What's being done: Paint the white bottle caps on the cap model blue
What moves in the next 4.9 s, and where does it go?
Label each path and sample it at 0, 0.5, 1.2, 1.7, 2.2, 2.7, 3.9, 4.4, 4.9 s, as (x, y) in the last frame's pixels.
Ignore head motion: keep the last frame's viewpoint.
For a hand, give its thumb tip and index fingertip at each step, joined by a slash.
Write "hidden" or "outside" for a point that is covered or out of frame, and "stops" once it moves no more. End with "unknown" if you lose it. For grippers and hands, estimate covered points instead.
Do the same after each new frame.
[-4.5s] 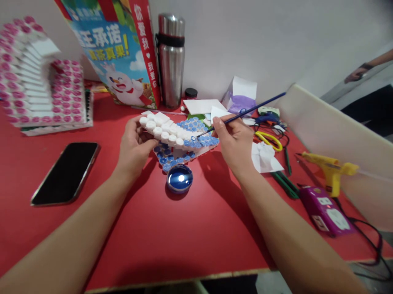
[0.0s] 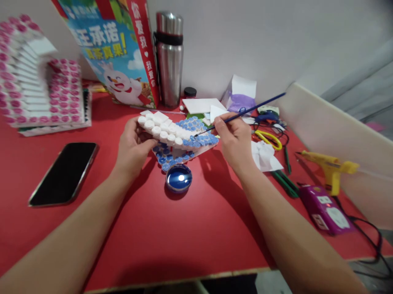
left hand: (159, 141)/(149, 122) (159, 141)/(145, 115) (160, 141)/(148, 115) stops
right hand: (215, 119)/(213, 125) (212, 115)/(213, 126) (213, 117)/(213, 126) (213, 117)/(213, 126) (209, 115)/(210, 127) (208, 115)/(209, 127) (210, 116)/(209, 128) (207, 118)/(208, 128) (213, 116)/(213, 127)

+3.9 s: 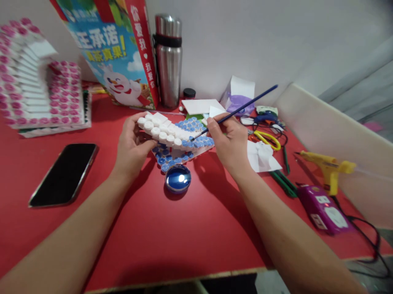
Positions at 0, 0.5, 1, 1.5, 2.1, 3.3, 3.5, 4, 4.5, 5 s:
long blue paintbrush: (234, 113) (232, 114) (237, 112) (238, 113) (234, 115) (251, 123) (232, 128) (221, 133) (222, 140) (219, 140)
left hand: (158, 141)/(148, 117) (158, 143)/(148, 117) (159, 143)/(148, 117) (158, 143)/(148, 117) (157, 142)/(148, 117) (158, 143)/(144, 115) (155, 142)/(141, 116) (147, 135)/(133, 117) (135, 123)/(125, 112) (137, 119)/(130, 111)
right hand: (208, 117)/(208, 128) (205, 118)/(207, 129) (212, 117)/(212, 128) (213, 116)/(214, 126) (209, 117)/(209, 128) (247, 110)/(237, 107) (229, 122)/(221, 119) (219, 126)/(213, 124) (216, 129)/(212, 128) (212, 130)/(206, 129)

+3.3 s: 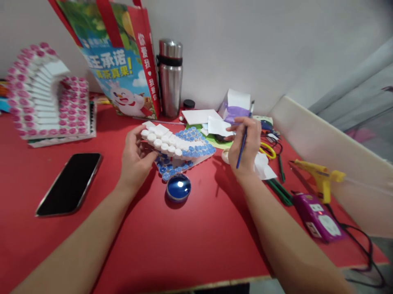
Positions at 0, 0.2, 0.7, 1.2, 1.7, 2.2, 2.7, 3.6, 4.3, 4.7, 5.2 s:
blue and white bottle cap model: (180, 149) (180, 149) (179, 147) (174, 148) (173, 150) (172, 150) (172, 150) (172, 151) (178, 154) stops
long blue paintbrush: (245, 136) (228, 140) (219, 143) (219, 149) (217, 149) (216, 149) (216, 148) (260, 148) (261, 132) (237, 146) (208, 156)
left hand: (160, 153)/(147, 127) (156, 152)/(144, 128) (149, 146)/(136, 129) (138, 135)/(129, 124) (140, 131)/(134, 123) (143, 135)/(135, 124) (142, 135)/(135, 123) (143, 130)/(141, 122) (146, 132)/(148, 124) (147, 132)/(151, 128) (148, 132)/(149, 125)
right hand: (241, 124)/(233, 121) (226, 134)/(218, 131) (216, 136)/(211, 134) (214, 140)/(210, 139) (210, 140)/(205, 139) (210, 140)/(205, 139) (210, 139)/(204, 139) (240, 126)/(219, 135) (217, 126)/(220, 139) (198, 152)/(201, 164) (181, 168)/(185, 178)

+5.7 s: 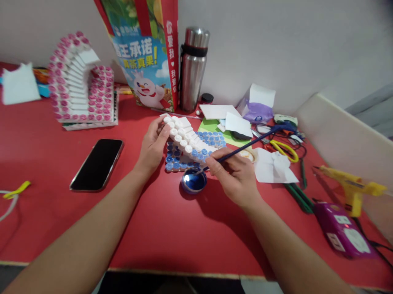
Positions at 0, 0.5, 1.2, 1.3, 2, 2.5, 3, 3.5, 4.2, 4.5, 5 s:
long blue paintbrush: (238, 150) (231, 148) (245, 142) (249, 142) (251, 143) (251, 142) (255, 143) (252, 143) (257, 142) stops
right hand: (205, 158)/(209, 169) (216, 141)/(227, 149) (218, 144)/(222, 154) (221, 140)/(225, 150) (224, 134)/(223, 144) stops

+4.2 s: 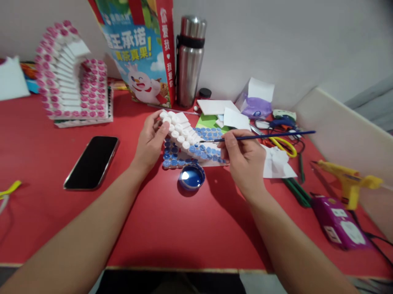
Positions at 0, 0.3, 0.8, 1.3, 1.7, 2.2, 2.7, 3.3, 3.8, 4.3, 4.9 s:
long blue paintbrush: (256, 136) (257, 137) (256, 137) (251, 138) (253, 138) (258, 137) (254, 137) (253, 137) (268, 134) (231, 144) (226, 145)
right hand: (224, 130)/(223, 140) (225, 128)/(224, 139) (223, 130)/(223, 140) (221, 131)/(221, 140) (222, 131)/(223, 140) (222, 131)/(222, 140) (221, 131)/(222, 141) (220, 132)/(221, 142) (233, 130)/(229, 145) (203, 151)/(206, 165) (203, 150)/(208, 166)

